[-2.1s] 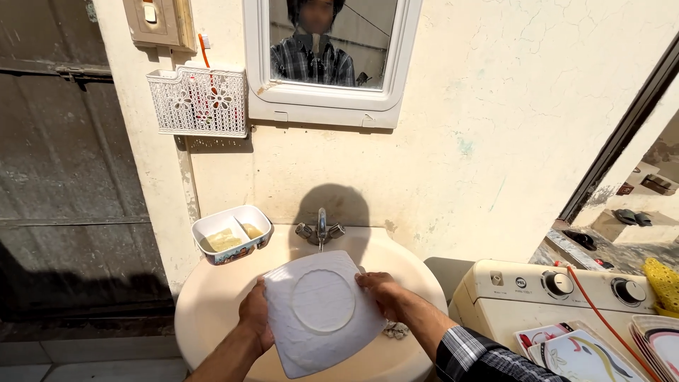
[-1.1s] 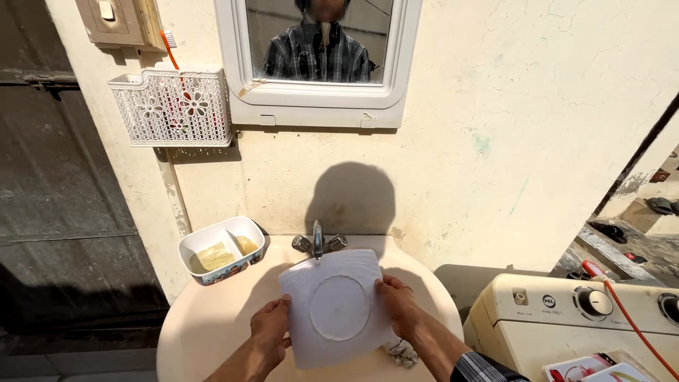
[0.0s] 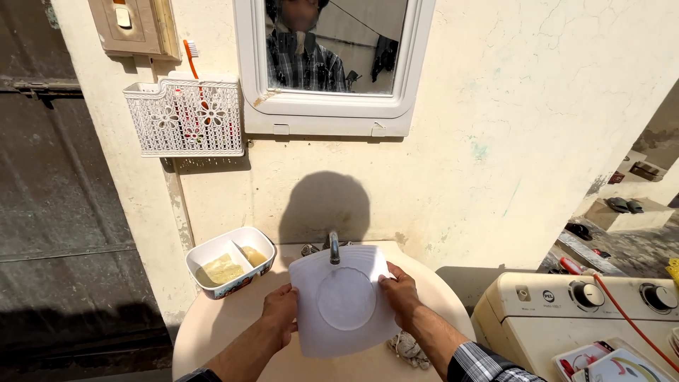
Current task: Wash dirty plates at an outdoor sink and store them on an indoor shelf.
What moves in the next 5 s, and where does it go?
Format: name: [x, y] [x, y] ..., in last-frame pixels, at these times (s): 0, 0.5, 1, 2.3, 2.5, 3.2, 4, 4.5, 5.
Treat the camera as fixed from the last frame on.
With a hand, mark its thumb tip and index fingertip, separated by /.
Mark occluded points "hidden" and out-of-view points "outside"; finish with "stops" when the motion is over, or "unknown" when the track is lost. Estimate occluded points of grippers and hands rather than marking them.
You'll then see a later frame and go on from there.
large square floral plate: [344, 300] [348, 307] [306, 322] [335, 320] [319, 319] [351, 299] [361, 293] [379, 291] [323, 306]
left hand: [295, 288]/[300, 286] [303, 291]/[308, 295] [245, 317]/[246, 325] [284, 296]/[286, 297] [270, 296]/[272, 299] [313, 313]/[321, 304] [315, 303]/[319, 301] [334, 303]/[336, 306] [272, 307]/[271, 319]
right hand: [382, 279]/[380, 264] [387, 280]/[385, 271] [337, 276]/[332, 278] [378, 285]/[374, 286] [361, 283]/[357, 285] [399, 315]/[387, 310] [417, 302]/[408, 293] [432, 288]/[425, 280] [378, 310]/[369, 302]

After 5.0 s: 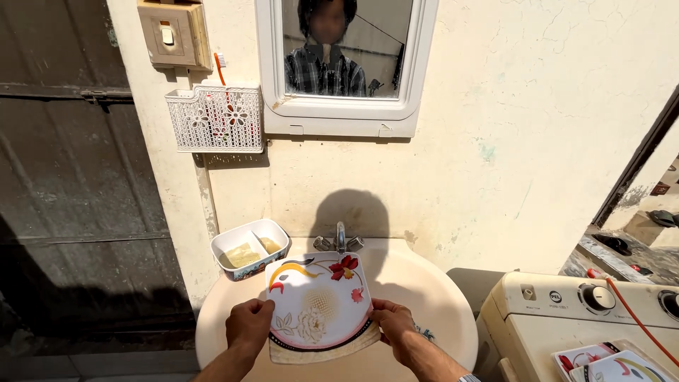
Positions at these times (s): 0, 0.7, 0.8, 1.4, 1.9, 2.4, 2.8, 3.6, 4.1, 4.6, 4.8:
large square floral plate: [319, 305] [321, 312] [335, 312] [314, 308] [279, 311] [339, 301] [409, 323] outside outside outside outside
small square floral plate: [624, 370] [624, 370] [624, 370] [624, 370] [624, 370] [624, 370] [624, 370] [624, 370] [624, 370] outside outside
left hand: [271, 303]/[270, 314] [271, 318]/[272, 326] [285, 318]/[288, 324] [263, 306]/[262, 311] [225, 323]/[221, 322] [283, 305]/[280, 306] [356, 327]/[360, 322] outside [552, 370]/[526, 344] [560, 378]/[538, 363] [568, 355]/[564, 362]
right hand: [371, 311]/[364, 303] [373, 309]/[371, 305] [388, 313]/[384, 308] [365, 310]/[359, 308] [331, 314]/[327, 311] [395, 310]/[398, 309] [476, 344]/[479, 340] outside outside outside outside

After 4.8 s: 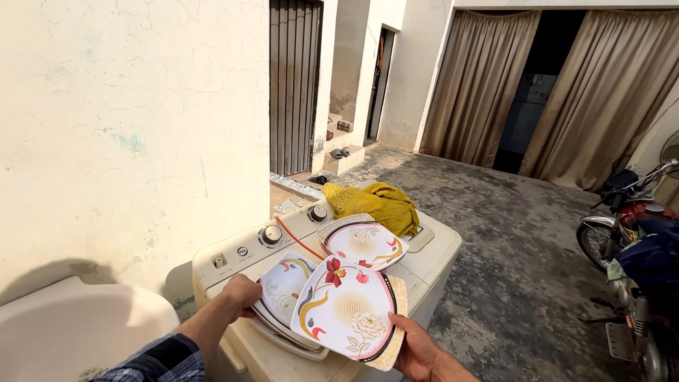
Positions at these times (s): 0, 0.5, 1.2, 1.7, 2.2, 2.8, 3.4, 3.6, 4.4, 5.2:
large square floral plate: [349, 311] [344, 311] [350, 329] [350, 321] [346, 305] [328, 275] [312, 266] [306, 262] [306, 262] hidden
small square floral plate: [282, 290] [248, 272] [286, 301] [289, 303] [291, 297] [285, 293] [282, 288] [285, 288] [291, 285] [194, 320]
left hand: [259, 290]/[261, 296] [204, 269]/[204, 268] [247, 279]/[253, 281] [246, 290]/[251, 291] [246, 291]/[249, 291] [239, 288]/[243, 291] [239, 286]/[243, 287] [242, 288]/[240, 283] [264, 267]/[258, 280] [145, 327]/[154, 323]
right hand: [389, 314]/[370, 319] [381, 306]/[359, 313] [365, 292]/[343, 306] [350, 283]/[334, 302] [354, 295]/[349, 304] [342, 288]/[349, 284] [323, 286]/[321, 299] [322, 299]/[321, 298] [328, 292]/[339, 283] [256, 289]/[260, 271]

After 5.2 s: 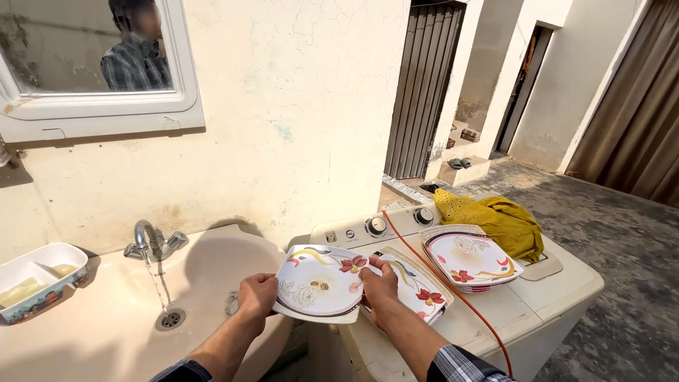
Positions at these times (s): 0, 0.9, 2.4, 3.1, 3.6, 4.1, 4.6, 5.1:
small square floral plate: [320, 282] [167, 339] [175, 314] [238, 291] [354, 302] [402, 307] [411, 310] [413, 310]
left hand: [274, 280]/[280, 279] [104, 349]/[109, 352] [109, 321]/[108, 324] [176, 305]/[178, 306] [311, 298]/[313, 304] [355, 298]/[364, 294] [364, 296]/[368, 287] [366, 289]/[363, 279]
right hand: [362, 274]/[367, 260] [191, 308]/[192, 295] [203, 289]/[206, 286] [276, 274]/[276, 271] [397, 326]/[389, 316] [434, 347]/[439, 333] [434, 349]/[452, 345] [432, 355]/[451, 341]

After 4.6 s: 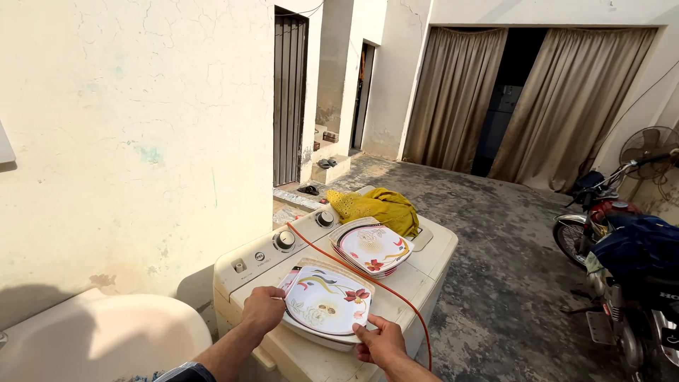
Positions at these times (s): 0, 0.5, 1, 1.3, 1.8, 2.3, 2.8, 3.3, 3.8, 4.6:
small square floral plate: [327, 302] [328, 301] [328, 287] stops
large square floral plate: [371, 246] [371, 246] [371, 246] [371, 246] [356, 251] [361, 253] [351, 236] [228, 284] outside outside
left hand: [281, 305]/[283, 294] [282, 297]/[277, 288] [326, 279]/[320, 270] [349, 261]/[340, 256] [328, 239]/[313, 232] [329, 233]/[325, 238] [323, 234]/[320, 229] [204, 309]/[209, 301] outside outside
right hand: [354, 328]/[367, 318] [354, 334]/[366, 316] [372, 313]/[373, 309] [392, 279]/[390, 279] [385, 257]/[383, 262] [390, 262]/[390, 265] [370, 251]/[376, 248] [262, 291]/[264, 279] [137, 381]/outside outside/[137, 374]

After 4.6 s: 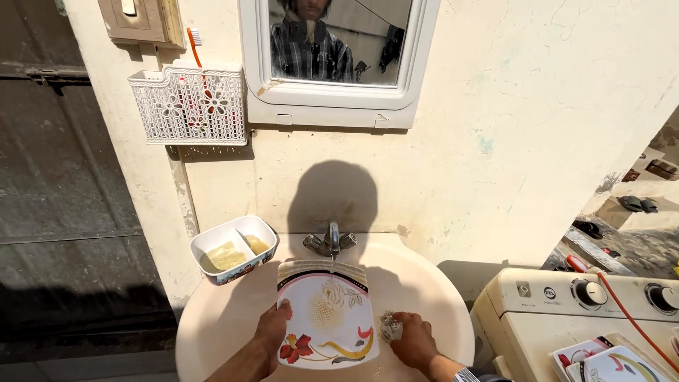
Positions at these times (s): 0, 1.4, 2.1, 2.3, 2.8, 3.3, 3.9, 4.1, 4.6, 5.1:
large square floral plate: [325, 315] [315, 344] [360, 368] [380, 365] [348, 379] outside outside outside outside outside
grey and blue dishrag: [390, 327] [325, 325] [351, 307] [294, 340] [282, 326] [271, 347] [307, 353] [329, 369] [333, 379] [311, 366]
left hand: [285, 302]/[294, 314] [274, 314]/[285, 323] [324, 358]/[330, 329] [329, 361]/[332, 338] [303, 354]/[314, 341] [285, 359]/[297, 344] outside/[322, 359] outside/[330, 355] outside/[337, 362] outside/[323, 357]
right hand: [397, 340]/[397, 317] [332, 326]/[336, 300] [364, 311]/[359, 294] [308, 339]/[301, 315] [298, 332]/[288, 319] [280, 351]/[283, 329] [311, 374]/[289, 342] [344, 369]/[334, 329] outside/[330, 341] [327, 377]/[315, 333]

